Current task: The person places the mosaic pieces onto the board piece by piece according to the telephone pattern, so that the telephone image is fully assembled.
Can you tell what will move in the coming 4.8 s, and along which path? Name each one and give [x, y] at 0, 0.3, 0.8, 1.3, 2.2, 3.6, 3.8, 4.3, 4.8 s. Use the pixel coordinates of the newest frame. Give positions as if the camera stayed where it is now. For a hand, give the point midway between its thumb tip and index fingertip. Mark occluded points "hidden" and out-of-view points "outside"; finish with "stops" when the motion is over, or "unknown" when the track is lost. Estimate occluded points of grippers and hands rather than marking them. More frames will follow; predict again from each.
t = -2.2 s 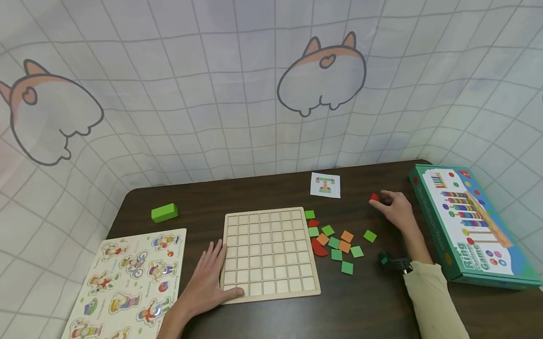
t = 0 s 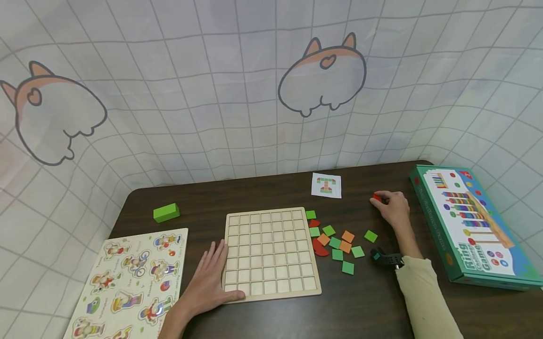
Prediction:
red quarter-circle tile: [377, 197] [376, 194] [363, 186] [329, 197] [288, 223] stops
right hand: [370, 195] [370, 194] [355, 186] [322, 198] [282, 224] [313, 218] [316, 229] [315, 244] [319, 244]

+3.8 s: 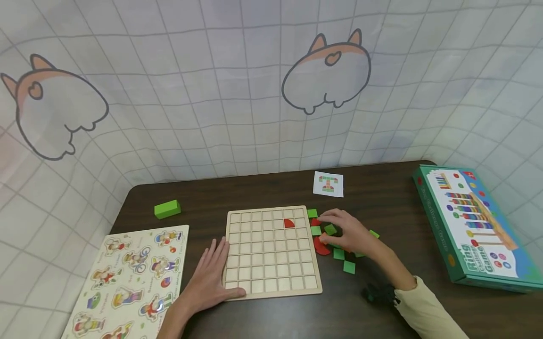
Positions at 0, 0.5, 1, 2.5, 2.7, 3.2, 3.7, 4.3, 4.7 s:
red quarter-circle tile: [317, 242] [317, 242] [320, 241] [283, 229] [274, 228] [248, 228] stops
right hand: [318, 228] [316, 243] [320, 243] [285, 231] [276, 229] [250, 228] [246, 227] [251, 229] [297, 231]

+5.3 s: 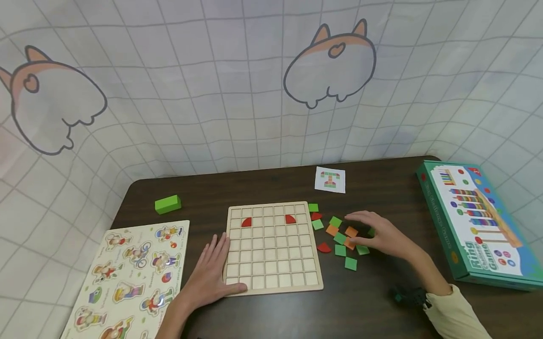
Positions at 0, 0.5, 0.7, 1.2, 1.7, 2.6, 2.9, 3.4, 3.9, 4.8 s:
orange square tile: [351, 232] [351, 232] [351, 232] [351, 231] [352, 232] [294, 218] [269, 226] stops
right hand: [343, 228] [342, 234] [341, 236] [351, 234] [352, 237] [295, 220] [269, 227] [267, 230] [268, 232] [323, 233]

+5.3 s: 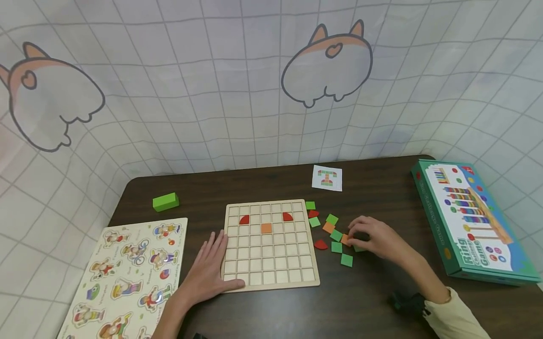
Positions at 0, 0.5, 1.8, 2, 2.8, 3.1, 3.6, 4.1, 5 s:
orange square tile: [346, 239] [346, 240] [350, 230] [342, 226] [267, 251] stops
right hand: [346, 241] [345, 239] [345, 232] [338, 228] [266, 250] [265, 251] [265, 251] [266, 251] [326, 231]

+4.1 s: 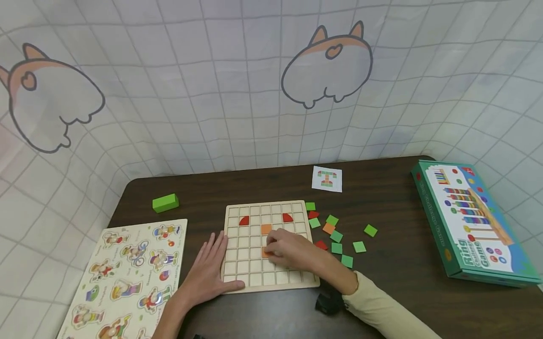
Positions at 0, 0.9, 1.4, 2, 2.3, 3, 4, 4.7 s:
orange square tile: [328, 228] [328, 228] [328, 230] [328, 231] [328, 232] [280, 237] [266, 240] [267, 240]
right hand: [266, 252] [326, 232] [328, 236] [327, 237] [326, 235] [279, 237] [265, 241] [274, 241]

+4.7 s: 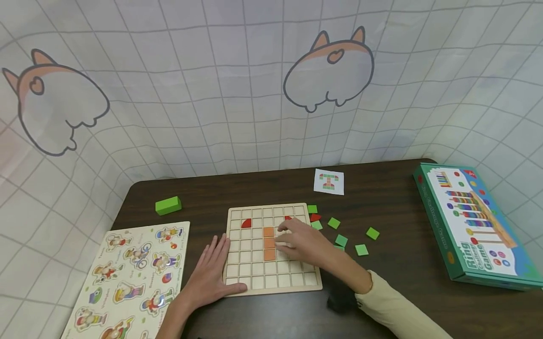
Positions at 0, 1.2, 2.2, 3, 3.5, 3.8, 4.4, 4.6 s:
green square tile: [341, 240] [341, 240] [341, 240] [334, 228] [263, 221] [256, 221] stops
right hand: [276, 243] [331, 225] [340, 244] [332, 230] [264, 222] [256, 221] stops

